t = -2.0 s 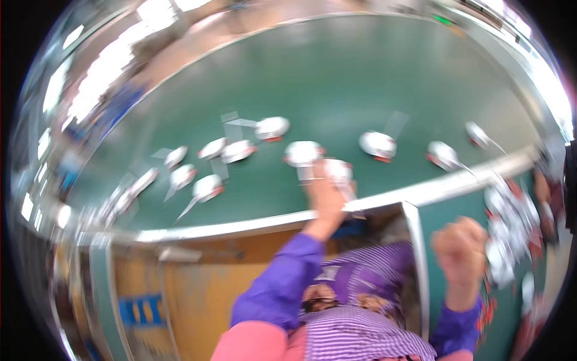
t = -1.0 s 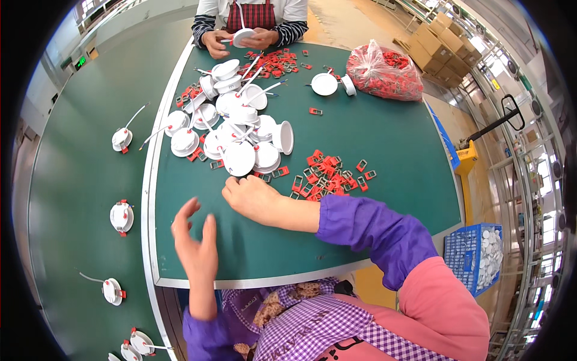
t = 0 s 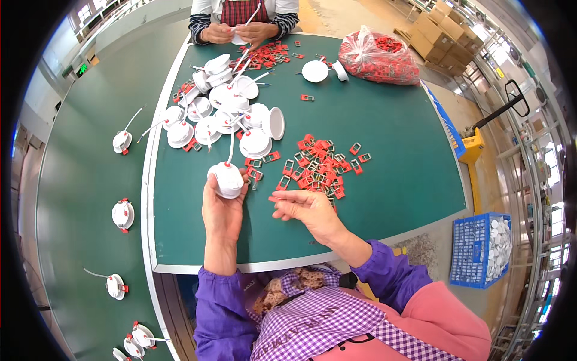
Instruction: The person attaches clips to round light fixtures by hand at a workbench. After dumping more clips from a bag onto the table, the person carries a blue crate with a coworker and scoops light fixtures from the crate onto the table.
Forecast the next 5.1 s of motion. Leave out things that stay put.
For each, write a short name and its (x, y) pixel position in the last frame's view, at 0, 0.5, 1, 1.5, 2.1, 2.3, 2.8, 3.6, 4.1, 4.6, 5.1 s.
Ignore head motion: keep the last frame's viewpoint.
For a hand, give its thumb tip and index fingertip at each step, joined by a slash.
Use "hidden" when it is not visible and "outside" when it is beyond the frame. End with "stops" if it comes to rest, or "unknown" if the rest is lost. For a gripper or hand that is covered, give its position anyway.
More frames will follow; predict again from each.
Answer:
white round light fixture: (226, 180) (237, 211) (255, 216) (255, 218) (259, 229) (258, 239) (236, 243) (243, 238) (246, 235) stops
red spring clip: (274, 196) (272, 193) (270, 201) (268, 204) (276, 214) (272, 220) hidden hidden hidden hidden hidden
red spring clip: (251, 182) (251, 182) (251, 182) (251, 182) (251, 182) (251, 182) (246, 178) (251, 220) stops
left hand: (209, 174)/(225, 167) (236, 213)/(231, 200) (260, 220)/(245, 207) (263, 223)/(246, 208) (267, 237)/(254, 223) (267, 248)/(254, 234) (234, 248)/(222, 237) (252, 236)/(241, 227) (257, 235)/(246, 224) stops
right hand: (284, 199)/(276, 194) (279, 195)/(276, 187) (279, 210)/(277, 201) (275, 217)/(275, 208) (280, 229)/(280, 211) (278, 236)/(277, 214) (262, 183)/(258, 179) (263, 214)/(259, 211) (264, 224)/(259, 221) (267, 227)/(264, 222) (273, 230)/(263, 217)

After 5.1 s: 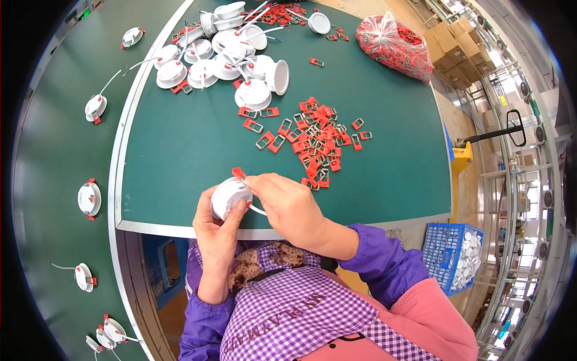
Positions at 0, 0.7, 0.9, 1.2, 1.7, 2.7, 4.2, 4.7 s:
white round light fixture: (231, 199) (229, 199) (229, 197) (229, 199) (231, 202) (89, 202) (70, 234) (70, 234)
red spring clip: (240, 175) (237, 179) (238, 181) (237, 184) (239, 187) (89, 186) (72, 212) (72, 212)
bunch of white light fixtures: (234, 71) (234, 71) (234, 71) (234, 71) (234, 71) (234, 71) (241, 61) (237, 44)
red spring clip: (253, 125) (253, 125) (253, 125) (253, 125) (253, 125) (248, 111) (264, 160) (264, 160)
left hand: (245, 202)/(233, 186) (243, 199)/(230, 184) (243, 195)/(231, 182) (245, 197)/(234, 182) (245, 203)/(235, 187) (87, 196)/(79, 192) (249, 55)/(235, 48) (203, 29)/(196, 25)
right hand: (260, 198)/(251, 180) (255, 192)/(248, 181) (257, 196)/(250, 180) (258, 197)/(249, 183) (256, 195)/(257, 179) (249, 122)/(257, 117) (283, 155)/(293, 148) (283, 155)/(293, 148)

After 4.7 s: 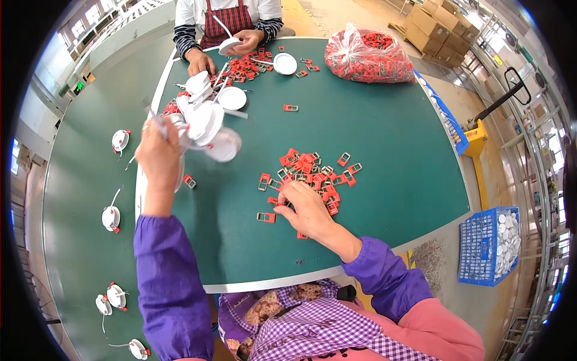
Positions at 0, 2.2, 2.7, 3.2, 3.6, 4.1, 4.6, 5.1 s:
bunch of white light fixtures: (198, 131) (176, 198) stops
white round light fixture: hidden (204, 238) (204, 238) (204, 238) (204, 238) (212, 235) (243, 261) (240, 259)
red spring clip: hidden hidden (263, 239) (262, 224) (247, 226) (251, 227) (244, 232) (247, 226)
right hand: (278, 210)/(285, 202) (276, 220)/(278, 215) (267, 244)/(269, 239) (266, 227)/(268, 223) (255, 232)/(255, 229) (258, 231)/(253, 220) (251, 231)/(246, 230) (258, 231)/(253, 224)

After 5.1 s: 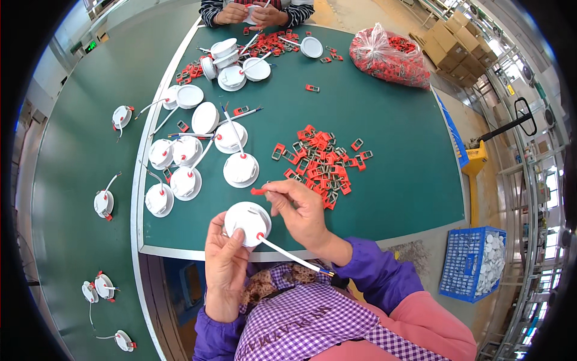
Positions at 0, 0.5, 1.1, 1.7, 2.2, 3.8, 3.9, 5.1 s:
red spring clip: (259, 191) (255, 205) (251, 206) (261, 207) (253, 205) hidden hidden hidden
red spring clip: (273, 186) (273, 186) (273, 186) (273, 186) (275, 188) (272, 199) (272, 197) (260, 209)
left hand: (241, 229)/(231, 212) (242, 230)/(225, 210) (242, 228)/(227, 211) (250, 231)/(239, 212) (240, 232)/(229, 215) (248, 229)/(240, 213) (247, 229)/(240, 215) (266, 229)/(256, 219)
right hand: (269, 197)/(265, 190) (268, 219)/(264, 207) (262, 223)/(259, 211) (266, 221)/(267, 209) (287, 187)/(287, 180) (270, 200)/(267, 190) (271, 196)/(268, 186) (273, 214)/(271, 210)

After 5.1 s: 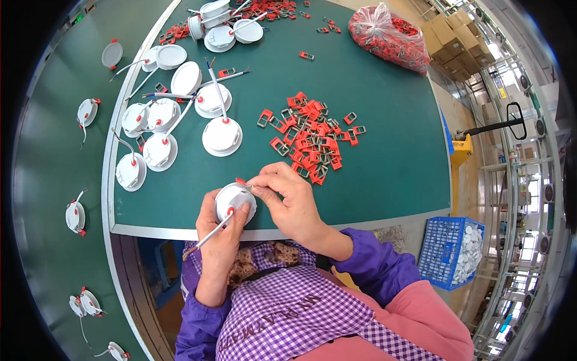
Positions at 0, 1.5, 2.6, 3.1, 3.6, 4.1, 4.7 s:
white round light fixture: (235, 204) (234, 204) (73, 248) (68, 255) stops
white round light fixture: (222, 136) (222, 136) (222, 136) (222, 136) (218, 150) (220, 172) (220, 176)
red spring clip: hidden hidden (278, 138) (259, 135) (254, 140) (241, 150) (239, 163)
left hand: (248, 205)/(237, 194) (250, 208)/(239, 189) (66, 247)/(61, 250) (206, 174)/(188, 136) (238, 166)/(220, 135) (229, 182)/(221, 163) (230, 183)/(215, 173)
right hand: (257, 188)/(254, 183) (257, 201)/(258, 174) (289, 155)/(283, 147) (269, 138)/(267, 139) (264, 142)/(262, 141) (253, 159)/(252, 148) (250, 181)/(249, 170)

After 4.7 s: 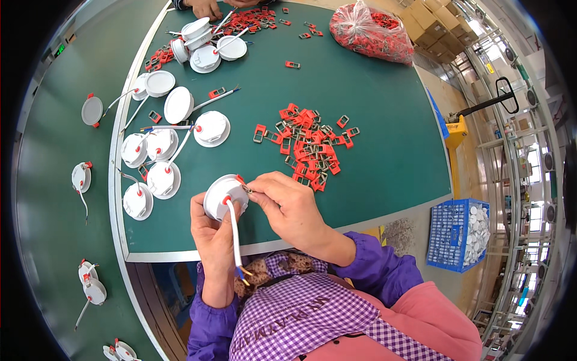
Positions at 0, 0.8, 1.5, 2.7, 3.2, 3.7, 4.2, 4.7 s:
white round light fixture: (226, 198) (222, 212) (197, 218) (218, 220) (221, 217) (220, 216) (225, 218) (229, 222)
red spring clip: (260, 134) (260, 134) (258, 132) (229, 198) (231, 195) (231, 199) (237, 201) (241, 202)
left hand: (235, 203)/(220, 194) (230, 218)/(215, 207) (204, 223)/(191, 207) (232, 222)/(219, 207) (236, 220)/(223, 205) (234, 218)/(223, 205) (241, 223)/(232, 209) (241, 228)/(233, 214)
right hand: (255, 198)/(252, 187) (250, 209)/(251, 172) (261, 144)/(263, 139) (242, 206)/(239, 198) (243, 208)/(238, 200) (245, 210)/(239, 203) (249, 216)/(247, 209) (246, 218)/(243, 182)

